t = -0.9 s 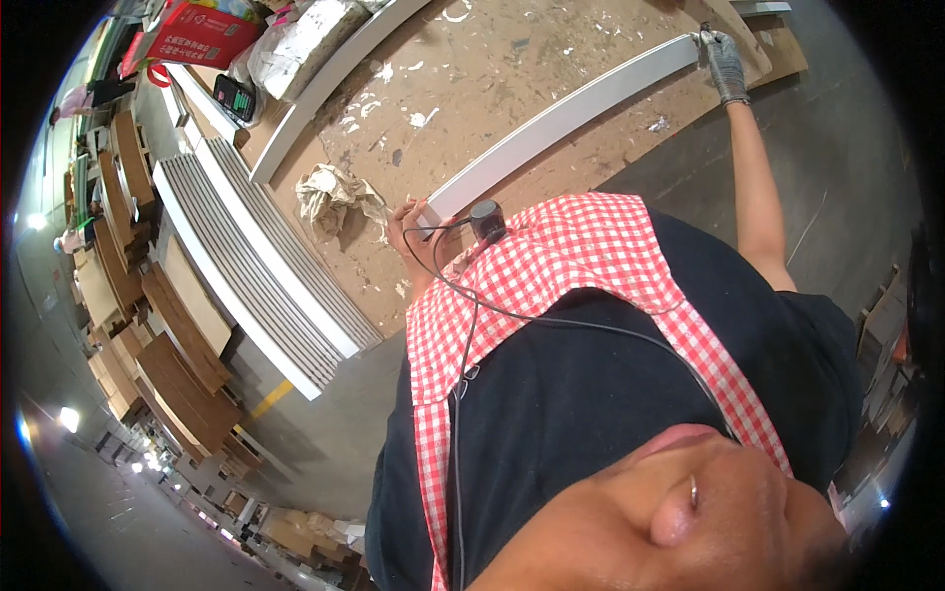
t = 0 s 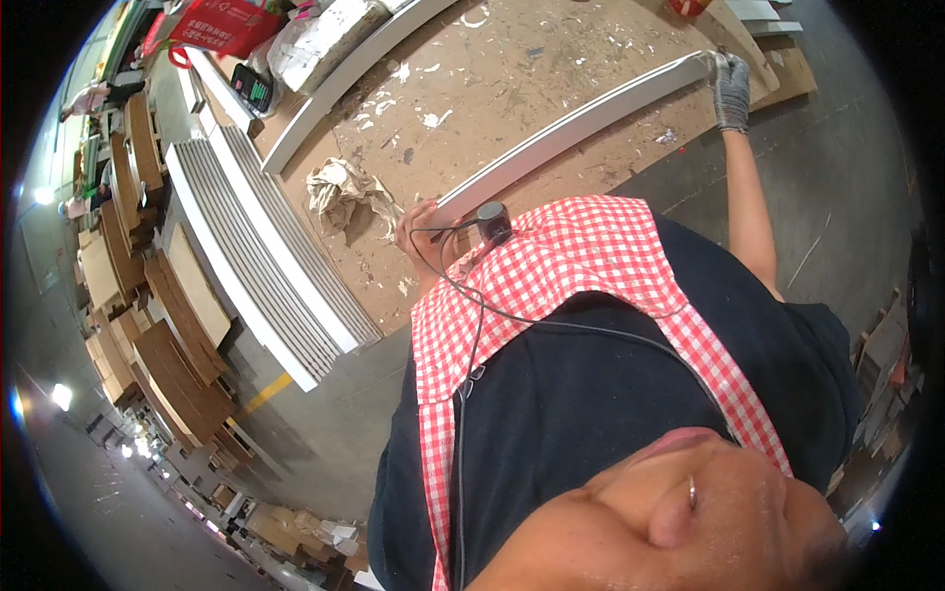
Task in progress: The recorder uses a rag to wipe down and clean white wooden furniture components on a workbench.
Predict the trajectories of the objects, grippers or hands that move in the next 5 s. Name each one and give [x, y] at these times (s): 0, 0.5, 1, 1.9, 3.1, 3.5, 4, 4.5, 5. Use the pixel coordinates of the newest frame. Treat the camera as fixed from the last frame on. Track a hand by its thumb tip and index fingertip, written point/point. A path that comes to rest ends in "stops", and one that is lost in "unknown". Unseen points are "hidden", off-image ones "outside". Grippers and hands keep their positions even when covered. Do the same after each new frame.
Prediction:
long white grooved board: [564, 133] [583, 182] [585, 185] [567, 193] [556, 150] [565, 146] [533, 174] [522, 199] [471, 218]
small metal scraper blade: [721, 53] [746, 100] [744, 99] [750, 95] [695, 99] [723, 88] [615, 136] [494, 128] [358, 79]
left hand: [455, 226]/[432, 213] [455, 270]/[446, 262] [466, 278]/[453, 264] [472, 292]/[449, 274] [461, 249]/[444, 232] [457, 243]/[449, 226] [448, 252]/[436, 241] [403, 243]/[401, 244] [388, 241]/[392, 244]
right hand: [710, 57]/[711, 55] [746, 90]/[739, 95] [743, 93]/[737, 100] [751, 98]/[741, 92] [695, 106]/[693, 104] [725, 94]/[723, 91] [617, 139]/[615, 135] [506, 130]/[501, 122] [370, 77]/[377, 65]

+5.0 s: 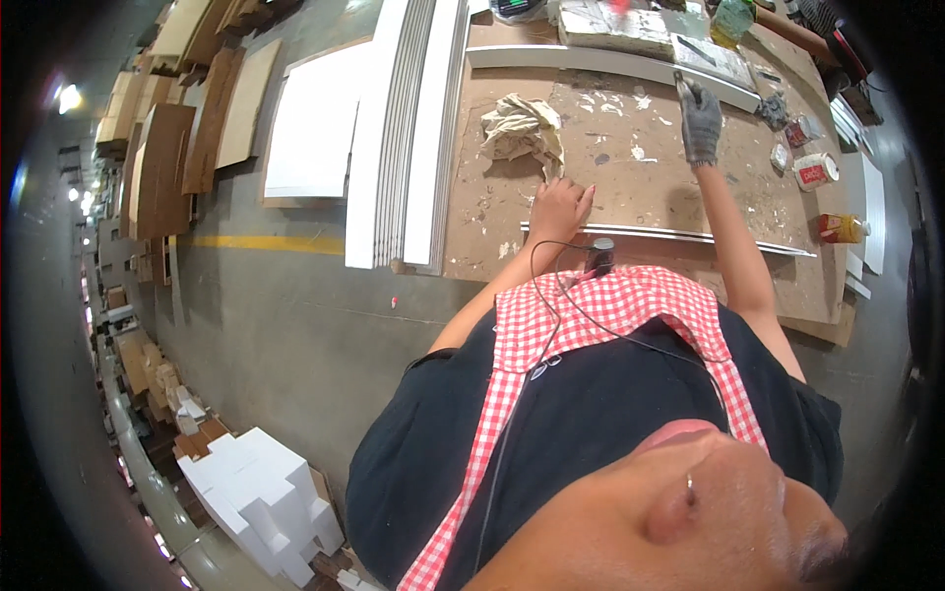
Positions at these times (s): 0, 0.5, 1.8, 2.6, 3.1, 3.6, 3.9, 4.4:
long white grooved board: [673, 235] [652, 212] [652, 205] [661, 179] [652, 184] [622, 185] [616, 180] [533, 103]
small metal scraper blade: [679, 81] [626, 11] [632, 19] hidden hidden hidden hidden hidden
left hand: [593, 196]/[583, 200] [575, 177]/[566, 183] [580, 173]/[572, 180] [582, 182]/[571, 175] [539, 193]/[536, 192] [519, 202]/[515, 206] [516, 218]/[519, 204] [475, 182]/[467, 178]
right hand: [684, 88]/[688, 85] [628, 16]/[633, 12] [672, 170]/[675, 169] [660, 157]/[663, 154] [671, 201]/[655, 206] [642, 186]/[636, 188] [634, 180]/[630, 182] [589, 118]/[586, 119]

